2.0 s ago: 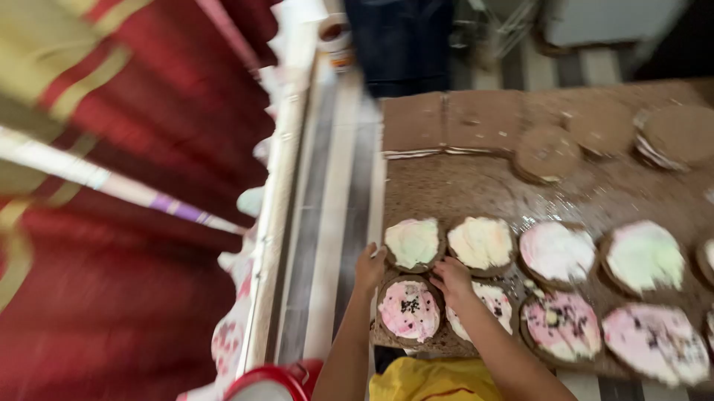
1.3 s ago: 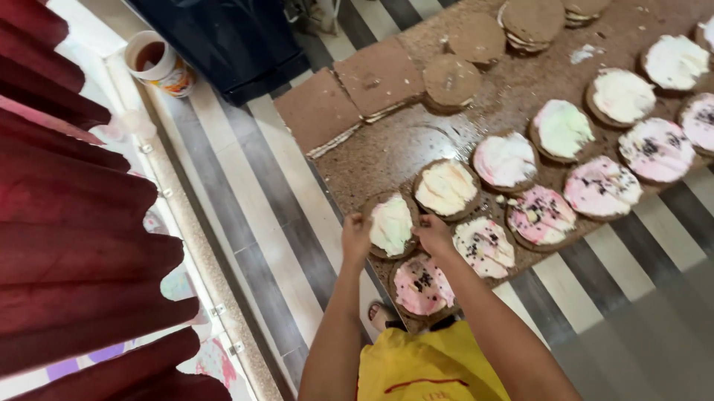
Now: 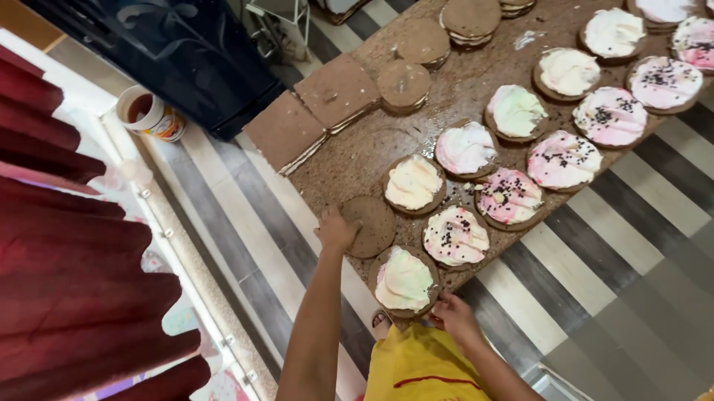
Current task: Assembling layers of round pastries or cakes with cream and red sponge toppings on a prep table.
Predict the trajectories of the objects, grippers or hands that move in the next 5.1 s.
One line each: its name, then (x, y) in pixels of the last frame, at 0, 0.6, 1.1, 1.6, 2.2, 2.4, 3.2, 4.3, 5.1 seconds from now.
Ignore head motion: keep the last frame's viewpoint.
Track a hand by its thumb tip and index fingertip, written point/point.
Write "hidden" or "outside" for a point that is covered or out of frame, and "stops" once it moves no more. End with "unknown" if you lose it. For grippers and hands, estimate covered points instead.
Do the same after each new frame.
plain chocolate sponge round: (367, 226) (367, 275) (351, 285) (347, 279) (370, 268) stops
cake layer with pale yellow cream: (414, 184) (414, 184) (414, 184) (414, 184) (396, 218) (396, 227) (429, 265) hidden hidden
plain chocolate sponge round: hidden hidden hidden hidden hidden hidden (409, 199) (411, 214) (394, 205)
cake layer with pale pink cream: (465, 149) (465, 149) (465, 149) (465, 149) (465, 149) (465, 149) (465, 149) (465, 149) (431, 184)
left hand: (359, 220)/(336, 204) (381, 310)/(385, 285) (382, 308)/(375, 286) (381, 285)/(369, 258) (372, 215)/(365, 212) (372, 230)/(375, 227) (388, 214)/(368, 195) (423, 243)/(409, 221) (409, 184)/(404, 185)
right hand: (435, 304)/(435, 294) (403, 308)/(399, 294) (400, 319)/(397, 304) (394, 305)/(391, 290) (416, 223)/(422, 219) (428, 230)/(428, 225) (467, 280)/(469, 270) (425, 277)/(422, 266) (451, 197)/(451, 201)

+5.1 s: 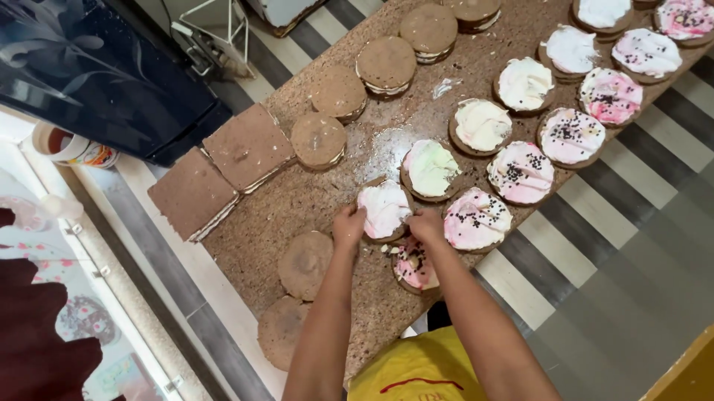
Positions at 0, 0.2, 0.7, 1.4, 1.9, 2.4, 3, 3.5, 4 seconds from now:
cake layer with pale pink cream: (384, 209) (377, 210) (412, 274) (415, 270) hidden hidden hidden hidden hidden
plain chocolate sponge round: hidden hidden (371, 219) (379, 217) (407, 258) (400, 260) (399, 266) (405, 244) (398, 216)
left hand: (363, 207)/(359, 207) (355, 207)/(352, 201) (383, 282)/(379, 269) (367, 212)/(339, 194) (410, 286)/(414, 274) (406, 297)/(407, 282) (406, 259)/(395, 236) (402, 280)/(405, 279) (377, 238)/(381, 224)
right hand: (407, 218)/(408, 220) (400, 218)/(409, 218) (441, 272)/(444, 265) (451, 289)/(451, 279) (427, 286)/(422, 281) (426, 285)/(421, 277) (426, 265)/(429, 247) (404, 214)/(387, 204) (423, 209)/(425, 197)

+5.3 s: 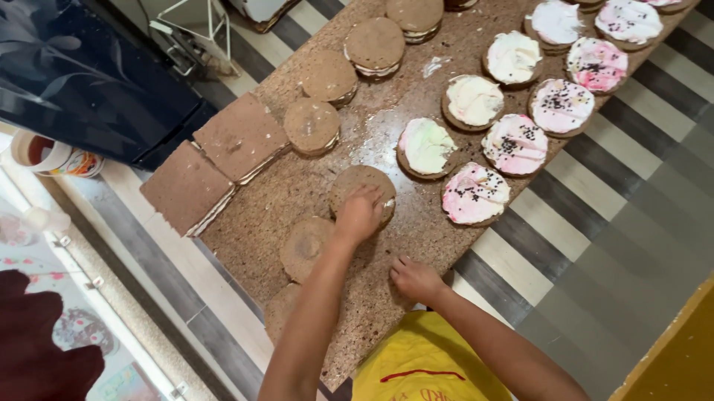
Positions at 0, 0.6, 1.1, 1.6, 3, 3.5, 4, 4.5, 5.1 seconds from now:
plain chocolate sponge round: (363, 196) (373, 188) (381, 196) stops
cake layer with green cream: (426, 148) (426, 148) (426, 148) (426, 148) (459, 149) (500, 186) (490, 200) hidden hidden
plain chocolate sponge round: hidden hidden hidden hidden hidden (449, 145) (448, 153) (471, 183) (462, 185)
left hand: (379, 203)/(381, 191) (401, 196)/(401, 181) (430, 251)/(428, 240) (410, 262)/(407, 255) (420, 156)/(418, 154) (464, 196)/(457, 189) (442, 159)/(419, 146) (482, 196)/(488, 186) (496, 199)/(492, 188)
right hand: (400, 277)/(396, 269) (508, 188)/(510, 176) (452, 221)/(444, 215) (472, 228)/(466, 225) (475, 155)/(471, 150) (523, 187)/(521, 177) (532, 206)/(529, 200) (497, 211)/(490, 200) (442, 156)/(432, 158)

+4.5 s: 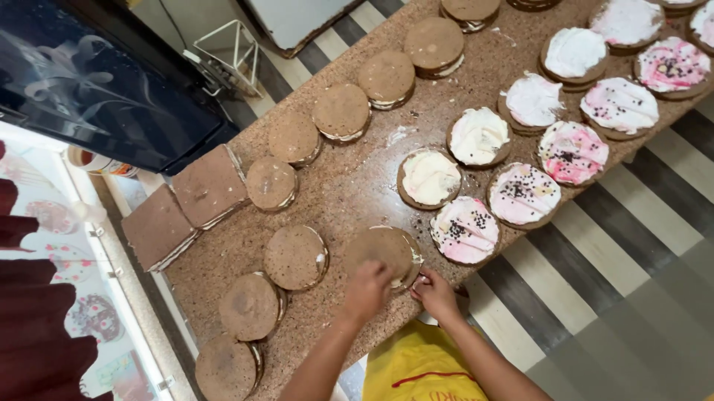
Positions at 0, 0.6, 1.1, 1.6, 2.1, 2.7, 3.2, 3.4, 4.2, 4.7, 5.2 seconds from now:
plain chocolate sponge round: (382, 258) (374, 259) (379, 269) (358, 265) (378, 265) (357, 286) stops
cake layer with ivory cream: (430, 178) (430, 178) (430, 178) (430, 178) (430, 178) (436, 196) (433, 193) (458, 227) (453, 239) hidden hidden
plain chocolate sponge round: hidden hidden hidden hidden hidden hidden hidden (421, 183) (422, 191) (438, 220) (436, 217)
left hand: (386, 275)/(395, 265) (401, 280)/(400, 267) (390, 259)/(383, 238) (370, 285)/(370, 276) (409, 260)/(413, 249) (410, 208)/(399, 203) (405, 211)/(405, 205) (421, 231)/(421, 225) (413, 185)/(401, 173) (460, 240)/(460, 233) (470, 216)/(457, 189)
right hand: (418, 284)/(417, 270) (354, 229)/(349, 228) (407, 271)/(410, 261) (346, 245)/(342, 249) (418, 287)/(411, 288) (480, 216)/(481, 209) (462, 201)/(466, 192) (483, 225)/(487, 214) (480, 258)/(481, 252) (472, 241)/(471, 234) (478, 236)/(476, 228)

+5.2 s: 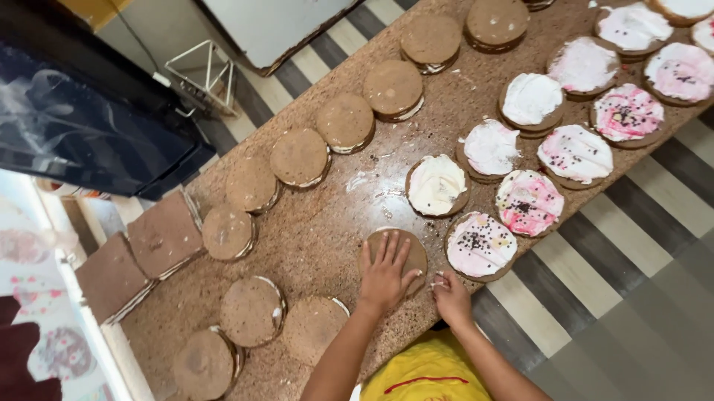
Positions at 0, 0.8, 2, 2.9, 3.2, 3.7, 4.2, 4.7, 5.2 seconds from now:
plain chocolate sponge round: (393, 262) (333, 286) stops
cake layer with off-white cream: (436, 185) (426, 194) (447, 257) hidden hidden hidden hidden hidden hidden
plain chocolate sponge round: hidden hidden (407, 211) (411, 260) (398, 257) (377, 273) stops
cake layer with pinkish white cream: (490, 149) (490, 149) (490, 149) (490, 149) (490, 149) (494, 157) (531, 206) stops
plain chocolate sponge round: hidden hidden hidden hidden hidden hidden (478, 174) (478, 174) (504, 152)
left hand: (416, 271)/(404, 241) (401, 195)/(398, 193) (420, 203)/(416, 195) (455, 258)/(438, 230) (474, 197)/(456, 178) (464, 164)/(458, 161) (489, 221)/(485, 216) (482, 198)/(460, 191) (508, 173)/(508, 163)
right hand: (432, 285)/(431, 276) (449, 198)/(455, 192) (478, 276)/(476, 266) (461, 274)/(461, 263) (501, 223)/(497, 215) (505, 167)/(505, 163) (544, 216)/(546, 208) (559, 225)/(564, 218) (535, 228)/(529, 224)

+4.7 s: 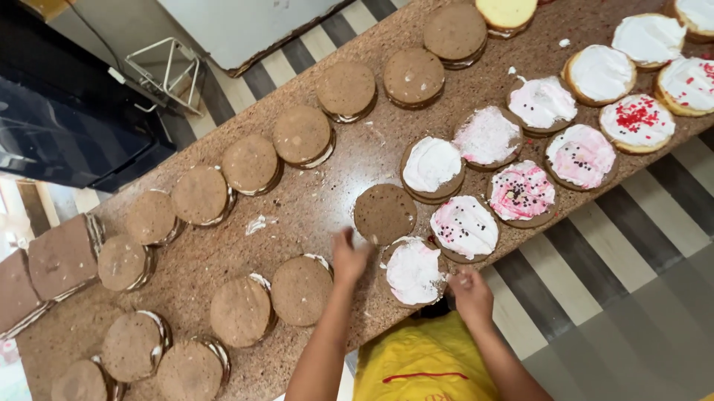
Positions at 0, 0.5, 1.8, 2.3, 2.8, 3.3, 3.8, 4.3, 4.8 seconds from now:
plain chocolate sponge round: (384, 214) (390, 201) (396, 231) (437, 197) stops
cake layer with white cream: (432, 167) (432, 167) (432, 167) (446, 153) (464, 159) (492, 209) (473, 212) hidden hidden
plain chocolate sponge round: hidden hidden hidden hidden hidden (466, 149) (451, 152) (468, 177) (476, 178)
left hand: (372, 243)/(354, 231) (389, 225)/(391, 214) (433, 227)/(425, 215) (435, 150)/(428, 150) (446, 169)/(447, 165) (467, 215)/(463, 209) (440, 148)/(417, 133) (473, 195)/(475, 191) (508, 193)/(495, 179)
right hand: (447, 278)/(455, 269) (430, 275)/(427, 268) (489, 207)/(483, 202) (488, 151)/(489, 141) (498, 160)/(500, 164) (526, 205)/(531, 199) (506, 229)/(503, 224) (489, 215)/(485, 209) (484, 155)/(476, 146)

